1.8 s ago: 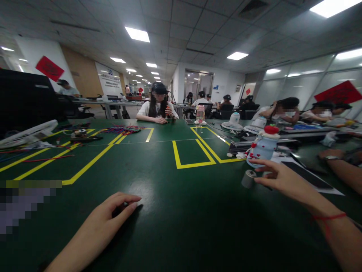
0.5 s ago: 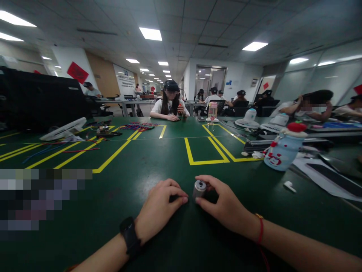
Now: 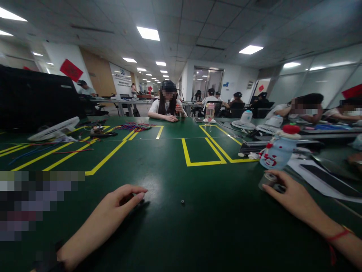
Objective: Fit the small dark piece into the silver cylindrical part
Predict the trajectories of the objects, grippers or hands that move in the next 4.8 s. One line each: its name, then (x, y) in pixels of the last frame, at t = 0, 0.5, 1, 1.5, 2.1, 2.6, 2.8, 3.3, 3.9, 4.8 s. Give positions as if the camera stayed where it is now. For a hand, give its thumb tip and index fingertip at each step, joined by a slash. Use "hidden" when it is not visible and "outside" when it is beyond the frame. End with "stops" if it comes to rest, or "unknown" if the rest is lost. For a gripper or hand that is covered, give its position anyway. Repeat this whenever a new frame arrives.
silver cylindrical part: (268, 181) (268, 183) (268, 183) (268, 183) (192, 196) (188, 193) (191, 193) (198, 189) (266, 180) (265, 181)
small dark piece: (183, 202) hidden hidden hidden hidden (187, 186) (190, 187) (184, 197) (184, 201) hidden
left hand: (145, 193)/(147, 191) (149, 194)/(151, 195) (152, 195)/(154, 197) (151, 195)/(154, 199) (152, 196)/(153, 199) (185, 183)/(188, 185) (187, 185)/(190, 185) (183, 198)/(185, 197) (149, 193)/(152, 191) (153, 196)/(155, 195)
right hand: (264, 185)/(268, 171) (190, 203)/(186, 198) (277, 170)/(277, 169) unknown

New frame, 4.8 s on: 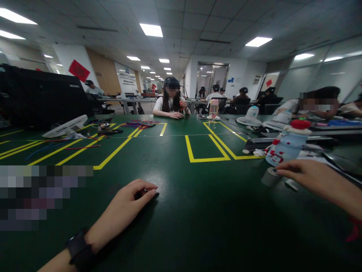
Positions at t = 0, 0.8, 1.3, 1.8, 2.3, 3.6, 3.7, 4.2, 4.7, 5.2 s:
silver cylindrical part: (270, 178) (270, 178) (214, 181) (196, 186) (196, 186) (270, 178) (270, 178) (270, 178) (248, 174) (197, 189)
left hand: (157, 189)/(159, 189) (157, 190)/(159, 192) (158, 191)/(159, 192) (194, 180)/(197, 180) (193, 175)/(196, 177) (153, 194)/(157, 194) (154, 192)/(157, 194) (156, 192)/(158, 196) (159, 192)/(161, 197) (195, 179)/(200, 181)
right hand: (278, 167)/(277, 169) (275, 169)/(273, 167) (218, 182)/(210, 166) (194, 198)/(194, 177) (195, 197)/(194, 179) (193, 192)/(190, 191) (216, 176)/(214, 176) (272, 166)/(273, 169) (247, 176)/(244, 163) (194, 200)/(195, 173)

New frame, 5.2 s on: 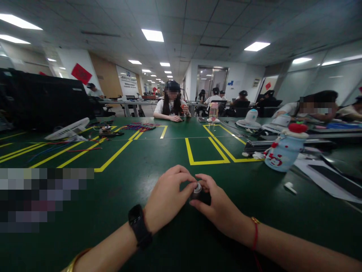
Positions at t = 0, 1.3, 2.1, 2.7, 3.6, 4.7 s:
silver cylindrical part: (197, 191) (269, 183) (269, 183) (198, 188) (193, 191) (267, 183)
left hand: (195, 181)/(199, 183) (148, 189)/(151, 191) (152, 191)/(154, 194) (154, 192)/(156, 197) (185, 198)/(187, 196) (150, 194)/(151, 193)
right hand: (194, 202)/(195, 175) (196, 200)/(192, 191) (274, 173)/(274, 175) (202, 188)/(195, 174) (197, 199)/(194, 176) (194, 190)/(192, 191)

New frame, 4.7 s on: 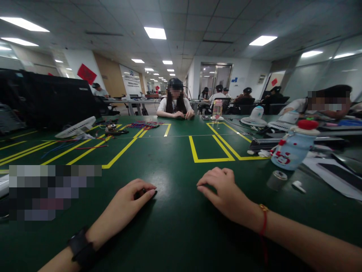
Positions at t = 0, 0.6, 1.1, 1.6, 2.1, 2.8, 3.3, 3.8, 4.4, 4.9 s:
silver cylindrical part: (277, 181) (277, 181) (200, 191) (199, 188) (225, 180) (275, 180) (275, 180) (275, 180) (199, 187) (199, 186)
small dark piece: hidden hidden hidden (199, 181) (191, 194) hidden hidden hidden hidden (198, 179)
left hand: (156, 190)/(157, 189) (159, 190)/(160, 191) (161, 188)/(162, 189) (198, 177)/(199, 180) (184, 188)/(186, 183) (159, 189)/(162, 189) (161, 189)/(164, 190) (161, 189)/(163, 190) (164, 190)/(166, 190) (197, 174)/(199, 178)

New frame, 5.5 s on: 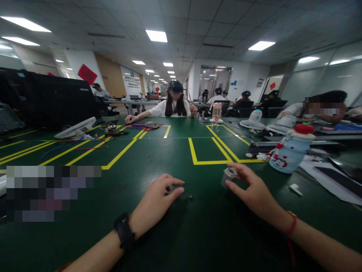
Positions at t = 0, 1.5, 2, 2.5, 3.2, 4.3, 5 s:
silver cylindrical part: (228, 178) (270, 183) (220, 182) (197, 188) (211, 185) (268, 186) (266, 183)
left hand: (182, 188)/(184, 186) (162, 192)/(164, 194) (162, 192)/(164, 195) (191, 184)/(196, 184) (185, 192)/(188, 189) (158, 192)/(161, 194) (158, 193)/(161, 195)
right hand: (229, 183)/(229, 166) (275, 173)/(274, 175) (224, 183)/(219, 167) (196, 200)/(196, 175) (213, 189)/(211, 172) (261, 170)/(261, 170) (267, 183)/(261, 171)

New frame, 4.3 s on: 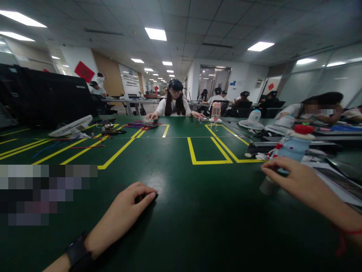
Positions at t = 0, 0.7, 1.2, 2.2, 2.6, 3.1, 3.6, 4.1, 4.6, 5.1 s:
silver cylindrical part: (268, 186) (266, 183) (200, 190) (273, 183) (273, 184) (273, 184) (273, 184) (200, 188) (199, 189) (231, 184)
small dark piece: (190, 197) (190, 197) (190, 197) (190, 197) (190, 197) hidden hidden hidden (199, 182) (191, 197)
left hand: (156, 192)/(159, 194) (157, 193)/(160, 195) (185, 186)/(190, 184) (151, 187)/(154, 186) (153, 190)/(155, 192) (155, 193)/(158, 192) (155, 195)/(158, 193) (155, 196)/(159, 193) (198, 178)/(201, 181) (188, 197)/(190, 192)
right hand: (261, 170)/(261, 170) (267, 183)/(261, 171) (198, 201)/(199, 173) (268, 186)/(271, 172) (200, 200)/(195, 188) (279, 172)/(280, 173) (278, 178)/(275, 168) (205, 189)/(197, 175) (200, 198)/(200, 172) (234, 190)/(229, 174)

